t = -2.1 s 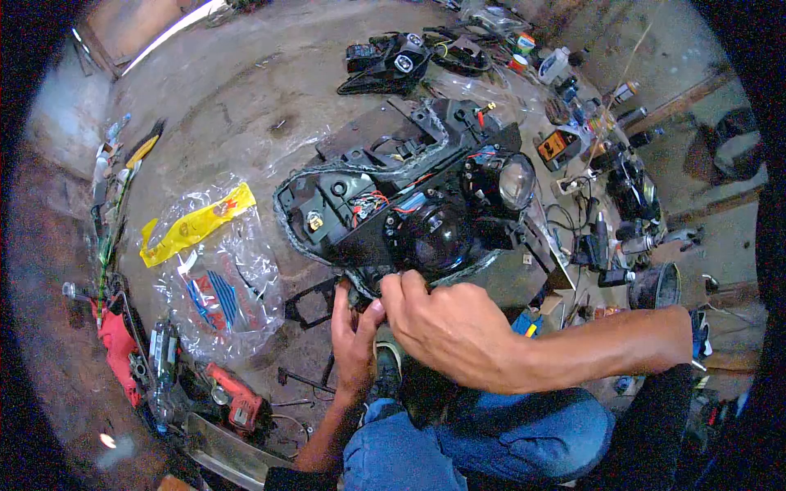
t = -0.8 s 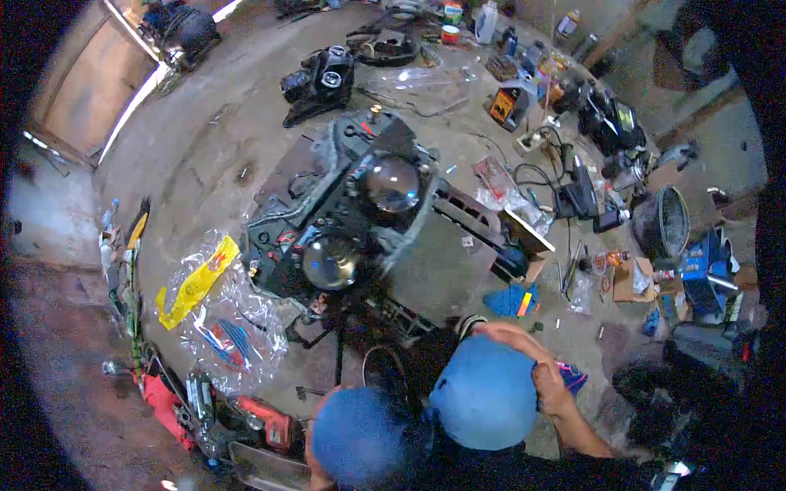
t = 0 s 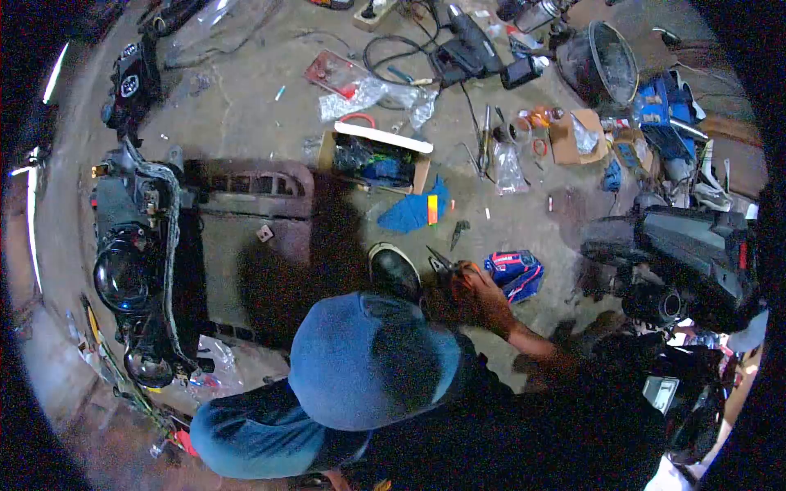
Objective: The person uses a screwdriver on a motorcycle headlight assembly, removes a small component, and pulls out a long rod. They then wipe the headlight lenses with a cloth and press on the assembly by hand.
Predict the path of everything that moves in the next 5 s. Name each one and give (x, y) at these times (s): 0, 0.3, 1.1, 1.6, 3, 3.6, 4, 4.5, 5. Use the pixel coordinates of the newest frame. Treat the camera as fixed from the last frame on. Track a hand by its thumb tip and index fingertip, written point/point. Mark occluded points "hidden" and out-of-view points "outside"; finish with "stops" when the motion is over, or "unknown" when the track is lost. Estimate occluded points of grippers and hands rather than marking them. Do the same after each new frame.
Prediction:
dark needle-nose pliers: (452, 270) (451, 266) (443, 255) (416, 217) (168, 454) (182, 470) (178, 479) hidden hidden
left hand: (237, 422)/(229, 409) (232, 417)/(225, 405) outside (187, 401)/(178, 395) (188, 378)/(171, 385) (185, 379)/(174, 385) (166, 474)/(151, 460) (129, 354)/(127, 347) (124, 347)/(125, 343)
right hand: (463, 294)/(462, 279) (461, 299)/(460, 281) (474, 152)/(492, 139) (471, 316)/(470, 239) (187, 483)/(170, 472) (198, 486)/(162, 469) outside/(171, 482) outside/(164, 483) outside

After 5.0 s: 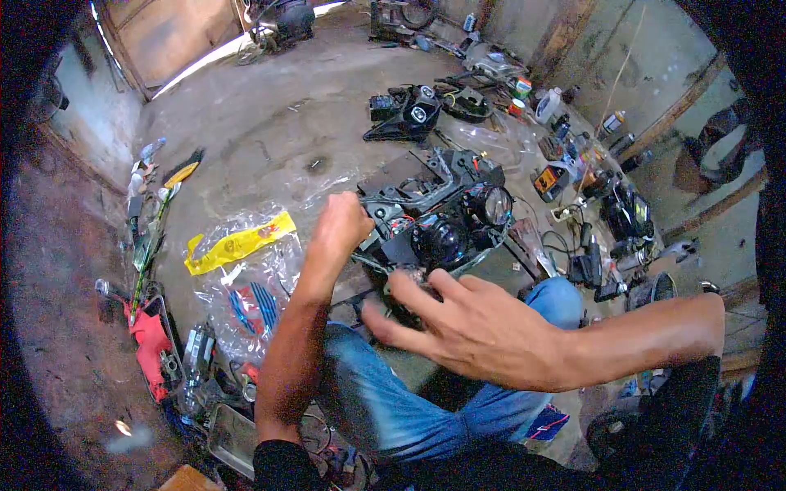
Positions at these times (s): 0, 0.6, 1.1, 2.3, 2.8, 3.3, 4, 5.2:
dark needle-nose pliers: hidden hidden hidden (419, 283) (417, 279) (422, 277) (426, 288) (521, 377)
left hand: (361, 215)/(355, 216) (357, 209)/(349, 208) (314, 218)/(300, 181) (418, 286)/(407, 275) (418, 287)/(409, 275) (418, 286)/(409, 275) (417, 282)/(407, 273) (289, 296)/(266, 273)
right hand: (430, 325)/(403, 295) (428, 337)/(401, 304) (440, 313)/(424, 281) (462, 307)/(453, 284) (444, 303)/(445, 291) (440, 298)/(449, 282) (451, 297)/(469, 296) (515, 390)/(525, 385)

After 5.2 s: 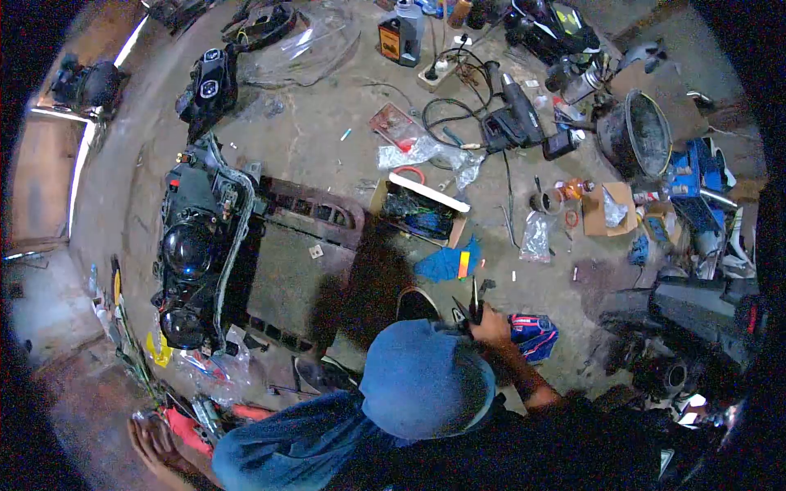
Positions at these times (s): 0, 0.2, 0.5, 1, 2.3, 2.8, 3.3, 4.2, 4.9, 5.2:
black twin-projector headlight assembly: (203, 245) (203, 245) (203, 245) (203, 245) (208, 265) (218, 263) (227, 267) (232, 264) (221, 273) (221, 273)
dark needle-nose pliers: (474, 304) (477, 303) (477, 300) hidden hidden hidden hidden hidden hidden (371, 387)
small square metal clip: (316, 252) (316, 252) (316, 252) (323, 248) hidden hidden hidden hidden (370, 271) (350, 276)
left hand: (141, 440)/(134, 422) (157, 423)/(150, 408) (166, 412)/(155, 397) (169, 417)/(162, 405) (150, 339)/(160, 321) (149, 321)/(159, 306) (156, 316)/(166, 298) (177, 327)/(183, 312) (170, 395)/(159, 377) (290, 407)/(285, 394)
right hand: (471, 325)/(484, 310) (474, 324)/(485, 311) (477, 317)/(488, 309) (323, 274)/(316, 254) (240, 216)/(238, 214) (289, 237)/(285, 225) (326, 219)/(324, 211) (297, 286)/(309, 239) (329, 299)/(319, 267) (311, 301)/(304, 295)

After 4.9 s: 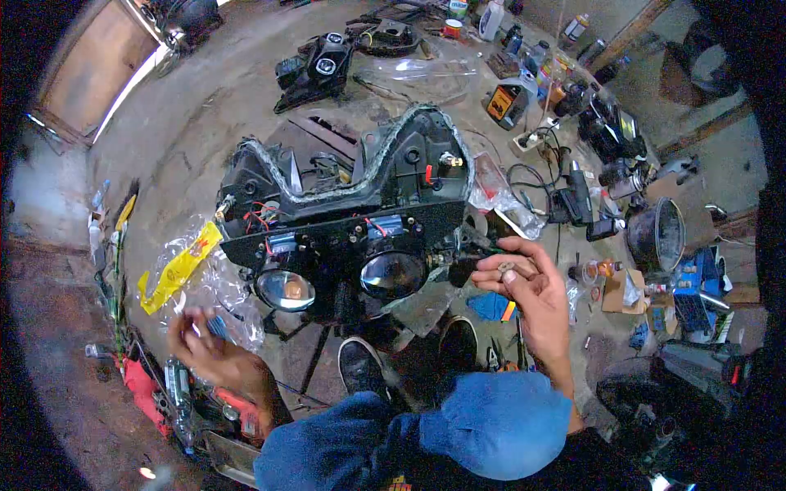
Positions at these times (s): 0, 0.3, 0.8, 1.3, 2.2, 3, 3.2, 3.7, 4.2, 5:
small square metal clip: (505, 269) (485, 272) (465, 268) (471, 277) (441, 258) stops
left hand: (197, 340)/(185, 314) (378, 391)/(396, 370) (448, 332)/(456, 290) (458, 337)/(447, 277) (439, 324)/(431, 270) (437, 318)/(441, 268) (437, 314)/(442, 266) (437, 313)/(442, 264) (423, 308)/(424, 318) (435, 265)/(443, 257)
right hand: (508, 270)/(496, 244) (491, 268)/(472, 265) (474, 267)/(469, 255) (479, 284)/(474, 266) (455, 259)/(462, 247) (458, 264)/(462, 249) (458, 262)/(464, 247) (456, 264)/(463, 246) (454, 264)/(469, 229) (453, 262)/(474, 209)

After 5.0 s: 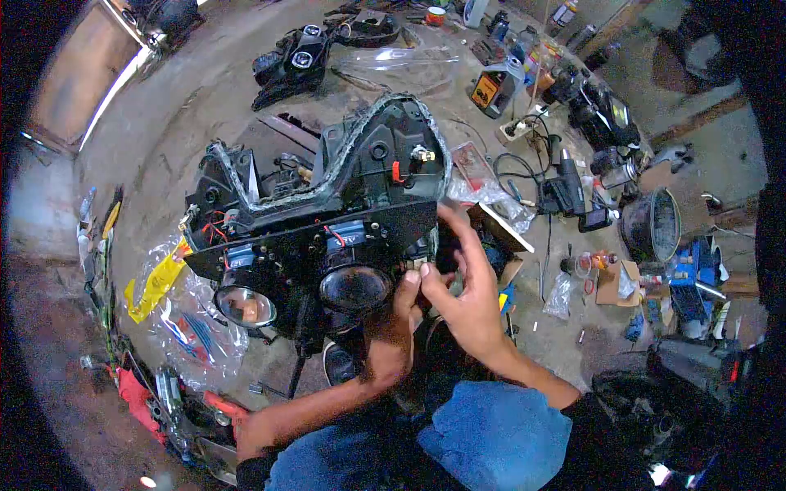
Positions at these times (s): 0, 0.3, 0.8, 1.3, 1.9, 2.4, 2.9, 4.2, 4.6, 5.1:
black twin-projector headlight assembly: (314, 227) (316, 231) (316, 234) (318, 233) (320, 219) (316, 212) (321, 217) (335, 210) (329, 203) (312, 166)
small square metal clip: (419, 264) (412, 266) (421, 267) (418, 268) (421, 259) (423, 251) (419, 261) hidden (407, 254) (338, 231)
left hand: (409, 271)/(420, 260) (411, 278)/(422, 274) (417, 283)/(416, 263) (421, 278)/(444, 276) (434, 284)/(432, 275) (424, 257)/(433, 288) (414, 271)/(427, 295) (419, 274)/(422, 275) (413, 264)/(417, 275) (338, 224)/(369, 250)
right hand: (428, 268)/(450, 208) (423, 263)/(437, 205) (422, 266)/(428, 225) (421, 265)/(429, 225) (420, 248)/(424, 231) (440, 238)/(430, 215) (433, 273)/(442, 224) (432, 251)/(437, 210) (471, 218)/(460, 209) (388, 189)/(389, 191)

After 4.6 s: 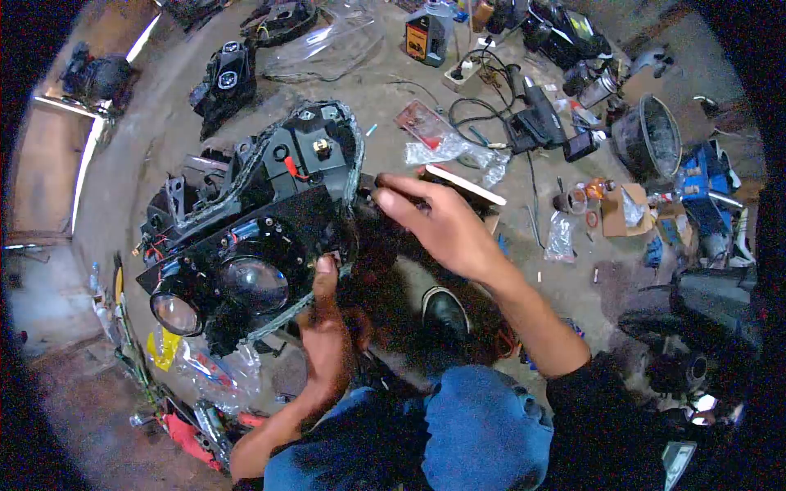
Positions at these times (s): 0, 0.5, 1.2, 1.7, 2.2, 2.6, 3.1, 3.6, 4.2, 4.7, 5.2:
black twin-projector headlight assembly: (252, 227) (224, 206) (157, 239) (155, 231) (223, 225) (243, 210) (222, 215) (193, 260) (232, 238) (201, 236) (206, 232)
small square metal clip: (329, 258) (232, 270) (139, 271) (126, 283) (229, 283) hidden hidden hidden (241, 310) (250, 266) (259, 264)
left hand: (331, 271)/(354, 274) (221, 269)/(277, 272) (131, 287)/(176, 276) (123, 295)/(172, 296) (216, 283)/(263, 288) (199, 286)/(231, 284) (184, 302)/(215, 303) (197, 309)/(224, 321) (231, 303)/(258, 300) (232, 273)/(256, 283) (239, 275)/(272, 286)
right hand: (379, 202)/(378, 190) (259, 214)/(279, 206) (157, 215)/(195, 218) (151, 209)/(178, 216) (255, 213)/(273, 243) (435, 129)/(389, 154) (451, 266)/(441, 258) (432, 258)/(421, 254) (360, 164)/(356, 152) (361, 163)/(349, 154) (356, 69)/(363, 67)

